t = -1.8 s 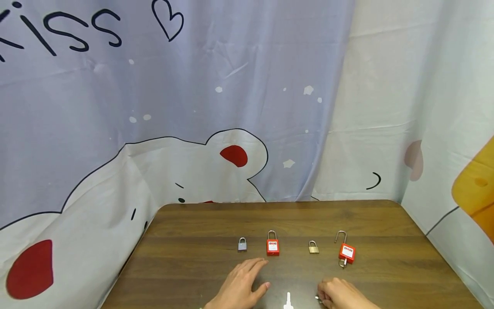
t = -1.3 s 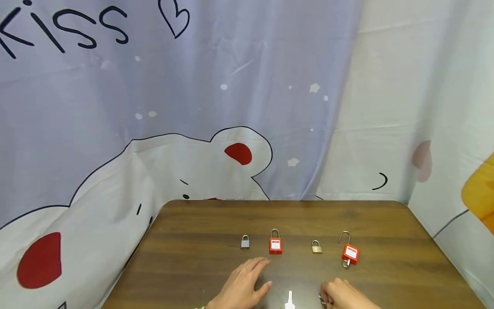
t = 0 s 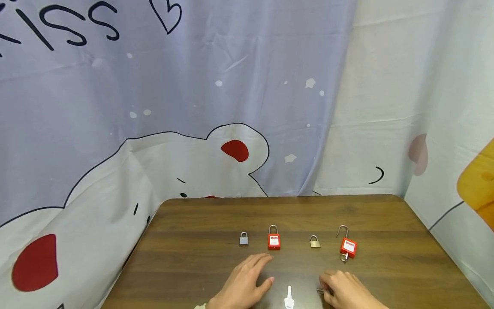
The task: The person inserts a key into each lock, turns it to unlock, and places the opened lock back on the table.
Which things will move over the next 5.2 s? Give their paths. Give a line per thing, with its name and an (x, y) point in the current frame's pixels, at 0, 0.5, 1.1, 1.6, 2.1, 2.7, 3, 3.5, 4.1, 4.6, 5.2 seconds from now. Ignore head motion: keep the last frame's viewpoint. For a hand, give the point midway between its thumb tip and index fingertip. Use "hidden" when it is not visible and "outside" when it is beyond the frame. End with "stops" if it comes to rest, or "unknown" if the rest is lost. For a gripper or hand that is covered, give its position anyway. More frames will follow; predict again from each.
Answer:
bunch of small silver keys: (323, 291) (327, 281) (327, 270) (320, 260) (315, 257) (305, 248) (300, 242) (294, 240) (289, 248) (287, 250) (283, 244)
left hand: (270, 265) (269, 264) (269, 262) (272, 258) (276, 256) (279, 247) (281, 240) (279, 232) (279, 240) (276, 242) (272, 234)
right hand: (322, 289) (320, 281) (318, 268) (313, 254) (309, 250) (301, 242) (297, 237) (290, 234) (286, 243) stops

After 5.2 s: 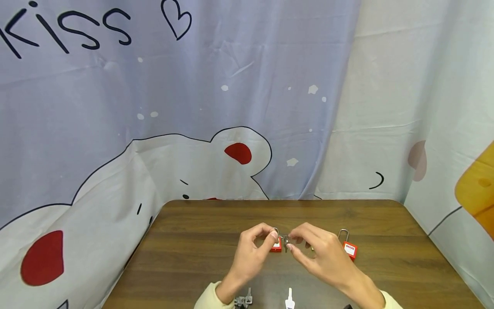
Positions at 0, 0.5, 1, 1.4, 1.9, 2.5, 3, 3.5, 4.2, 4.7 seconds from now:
bunch of small silver keys: (286, 242) (287, 242) (285, 241) (291, 248) (314, 251) (335, 259) (342, 264) (342, 267) stops
left hand: (275, 233) (276, 235) (276, 236) (278, 236) (283, 224) (300, 215) (310, 229) (309, 243) stops
right hand: (285, 241) (281, 238) (283, 241) (287, 245) (308, 248) (329, 257) (337, 261) (337, 266) stops

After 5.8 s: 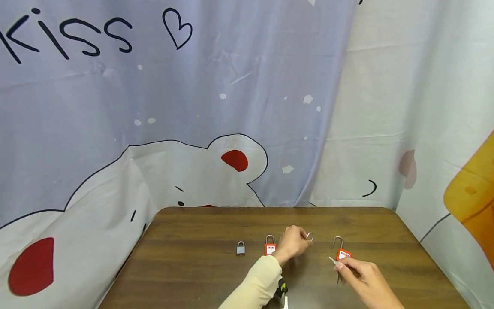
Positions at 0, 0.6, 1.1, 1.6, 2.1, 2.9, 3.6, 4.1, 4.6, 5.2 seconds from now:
small brass padlock: (309, 238) (305, 229) (293, 227) (283, 224) (278, 221) (283, 223) (284, 225) (286, 226) (288, 230) (290, 232)
bunch of small silver keys: (337, 267) (332, 255) (325, 248) (312, 244) (297, 245) (287, 245) (288, 248) (290, 252) (291, 254) (294, 258)
left hand: (305, 241) (302, 231) (291, 231) (281, 228) (274, 223) (273, 224) (276, 227) (279, 231) (282, 234) (284, 237)
right hand: (332, 266) (328, 253) (320, 245) (307, 241) (292, 243) (284, 243) (284, 241) (284, 242) (285, 243) (286, 249)

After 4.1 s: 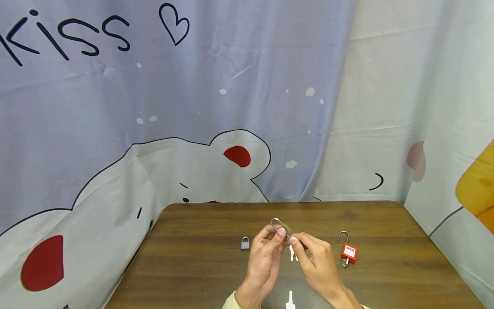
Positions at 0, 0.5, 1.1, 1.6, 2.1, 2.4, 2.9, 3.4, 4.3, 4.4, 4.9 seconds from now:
small brass padlock: (283, 227) (285, 230) (287, 232) (289, 235) (284, 234) (280, 235) (282, 242) (284, 250) (285, 254) (285, 254) (290, 252)
bunch of small silver keys: (293, 249) (293, 251) (296, 255) (299, 257) (293, 252) (283, 252) hidden hidden hidden hidden hidden
left hand: (281, 228) (284, 231) (286, 234) (287, 237) (282, 236) (281, 237) (282, 243) (285, 248) (285, 253) stops
right hand: (286, 239) (287, 241) (288, 246) (290, 250) (288, 247) (289, 240) (291, 237) (286, 247) (291, 249) (292, 248) (296, 252)

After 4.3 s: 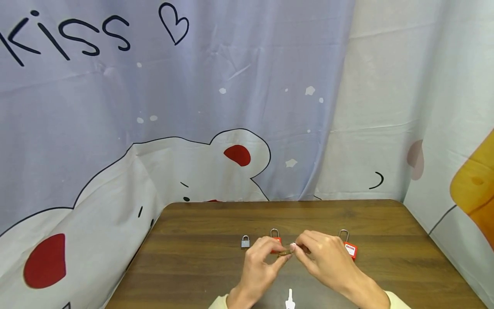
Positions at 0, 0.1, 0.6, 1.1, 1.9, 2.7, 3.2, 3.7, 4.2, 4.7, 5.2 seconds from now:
small brass padlock: (285, 252) (285, 252) (289, 250) (290, 250) (285, 240) (302, 232) (310, 236) (311, 241) stops
bunch of small silver keys: hidden hidden hidden hidden hidden (304, 245) (310, 250) (310, 252) (312, 256) (313, 252) (309, 251)
left hand: (285, 251) (285, 251) (282, 250) (284, 249) (284, 240) (301, 233) (307, 239) (306, 242) (309, 246) (307, 244) (305, 237)
right hand: (290, 247) (291, 247) (296, 250) (296, 246) (309, 249) (318, 269) (319, 275) (315, 282) (315, 284) (317, 284) (317, 279)

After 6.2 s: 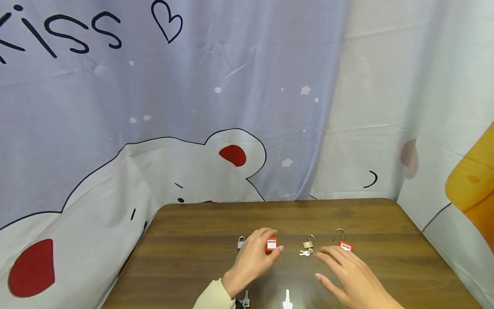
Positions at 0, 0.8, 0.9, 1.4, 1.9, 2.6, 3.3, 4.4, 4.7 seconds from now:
large silver key: (287, 301) (287, 301) (287, 301) (287, 301) (286, 302) (282, 302) (281, 303) (285, 295) (286, 287)
left hand: (278, 237) (263, 250) (261, 252) (257, 256) (256, 257) (256, 259) (256, 260) (252, 258) (253, 255)
right hand: (310, 261) (296, 276) (294, 279) (290, 300) (286, 303) (281, 303) (284, 302) (283, 298) (284, 288)

